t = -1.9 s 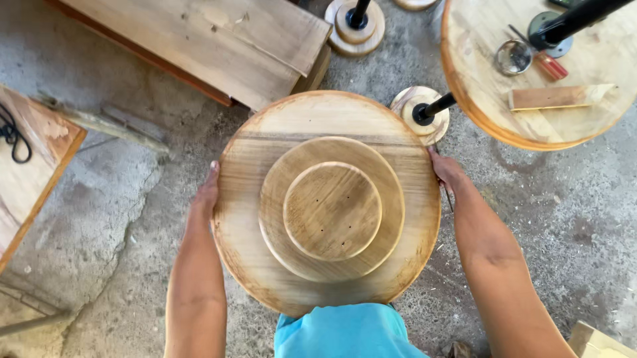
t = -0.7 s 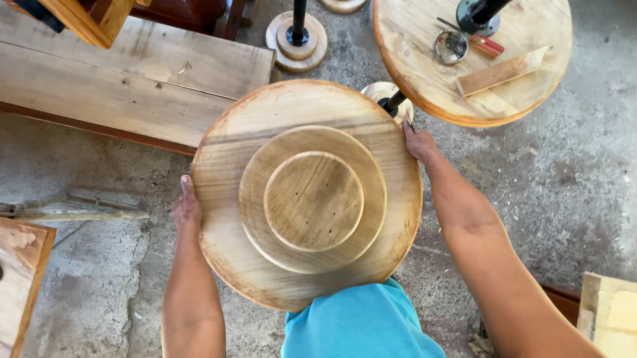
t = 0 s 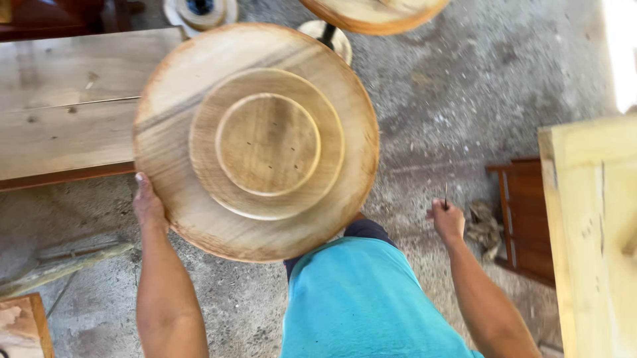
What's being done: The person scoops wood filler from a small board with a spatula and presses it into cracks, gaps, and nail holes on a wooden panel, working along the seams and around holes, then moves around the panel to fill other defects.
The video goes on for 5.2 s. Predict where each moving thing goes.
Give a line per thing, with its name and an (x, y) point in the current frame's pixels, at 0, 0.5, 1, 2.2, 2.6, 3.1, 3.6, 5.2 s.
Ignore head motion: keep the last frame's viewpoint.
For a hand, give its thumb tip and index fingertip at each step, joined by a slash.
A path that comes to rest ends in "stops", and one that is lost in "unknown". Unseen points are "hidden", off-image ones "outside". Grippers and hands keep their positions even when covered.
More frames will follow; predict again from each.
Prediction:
thin metal spatula: (446, 203) (466, 247) (504, 311) outside outside outside outside (617, 302)
round wooden pedestal table with stacked discs on top: (259, 142) (360, 181) stops
left hand: (134, 165)/(148, 178) (304, 312)/(298, 314) (328, 355)/(326, 343) (460, 354)/(454, 339) (553, 289)/(553, 272) (632, 213)/(634, 192) (602, 208)/(607, 188) (594, 207)/(599, 189)
right hand: (428, 188)/(426, 193) (454, 240)/(452, 233) (495, 306)/(490, 295) outside outside outside outside (608, 289)/(593, 281)

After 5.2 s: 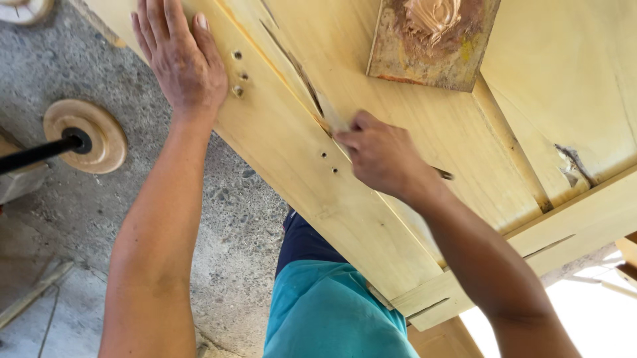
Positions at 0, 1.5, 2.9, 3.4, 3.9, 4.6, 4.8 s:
thin metal spatula: (383, 152) (361, 111) (376, 173) (387, 176) (327, 131) (432, 55) (426, 61)
right hand: (355, 139)/(337, 134) (337, 114)/(314, 96) (374, 169)/(356, 160) (379, 180)/(361, 167) (344, 143)/(323, 128) (437, 78)/(430, 58) (431, 78)/(422, 56)

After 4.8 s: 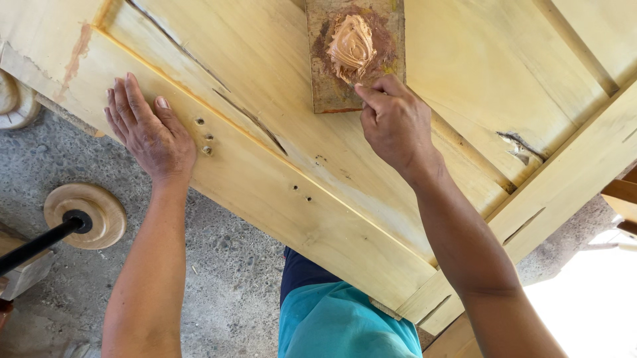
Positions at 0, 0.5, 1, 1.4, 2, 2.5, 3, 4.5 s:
thin metal spatula: (360, 89) (354, 131) (347, 202) (354, 189) (347, 196) (367, 187) (364, 183) (373, 215)
left hand: (160, 91)/(124, 64) (154, 84)/(115, 55) (244, 149)/(204, 130) (244, 146)/(208, 128) (249, 147)/(216, 126) (250, 150)/(220, 129) (249, 151)/(219, 131) (247, 155)/(218, 136)
right hand: (369, 102)/(356, 86) (363, 144)/(354, 128) (361, 210)/(347, 198) (369, 194)/(351, 190) (360, 199)/(344, 197) (352, 194)/(333, 191) (333, 181)/(317, 173) (376, 213)/(360, 210)

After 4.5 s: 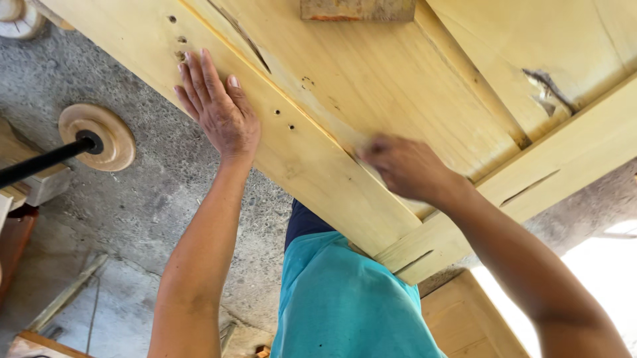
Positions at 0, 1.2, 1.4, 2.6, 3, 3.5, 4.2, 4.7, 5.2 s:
thin metal spatula: (366, 157) (346, 120) (280, 86) (380, 167) (298, 103) outside outside (393, 181) (421, 182)
left hand: (232, 71)/(199, 43) (232, 75)/(208, 48) (231, 75)/(208, 49) (231, 78)/(207, 51) (232, 74)/(208, 48) (245, 73)/(212, 46) (245, 67)/(213, 40) (236, 68)/(208, 39) (232, 64)/(203, 35)
right hand: (370, 155)/(354, 150) (351, 131)/(338, 122) (301, 96)/(287, 86) (377, 168)/(362, 157) (314, 116)/(298, 105) (402, 32)/(394, 11) outside (402, 188)/(391, 178) (399, 183)/(379, 174)

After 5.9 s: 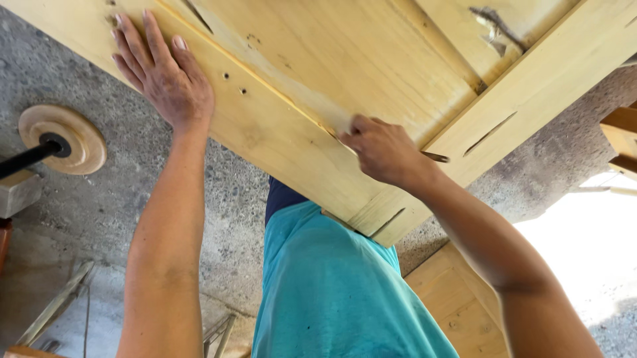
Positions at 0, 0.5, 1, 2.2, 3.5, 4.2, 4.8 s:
thin metal spatula: (388, 145) (374, 132) (371, 131) (386, 151) (383, 143) (335, 7) (254, 25)
left hand: (175, 26)/outside (178, 27)/outside (179, 32)/(142, 2) (172, 38)/(139, 7) (175, 40)/(142, 11) (239, 104)/(228, 68) (227, 59)/(244, 48)
right hand: (359, 141)/(336, 136) (349, 131)/(328, 124) (341, 128)/(320, 121) (360, 150)/(341, 142) (379, 147)/(364, 136) outside (256, 46)/(267, 3)

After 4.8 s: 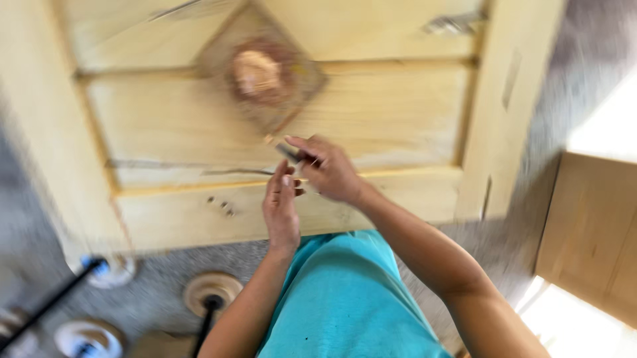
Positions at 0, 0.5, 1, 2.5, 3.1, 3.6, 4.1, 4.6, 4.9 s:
thin metal spatula: (293, 153) (378, 160) (362, 165) (382, 162) (381, 162) (378, 159) (382, 164) (386, 166) (392, 167)
left hand: (290, 183)/(293, 167) (370, 165)/(382, 157) (384, 176)/(393, 176) (395, 170)/(415, 167) (396, 172)/(414, 168) (400, 167)/(407, 171) (419, 174)/(422, 174) (419, 178)/(428, 176) (421, 177)/(429, 174)
right hand: (302, 163)/(291, 135) (463, 178)/(499, 173) (463, 180)/(498, 175) (472, 186)/(504, 177) stops

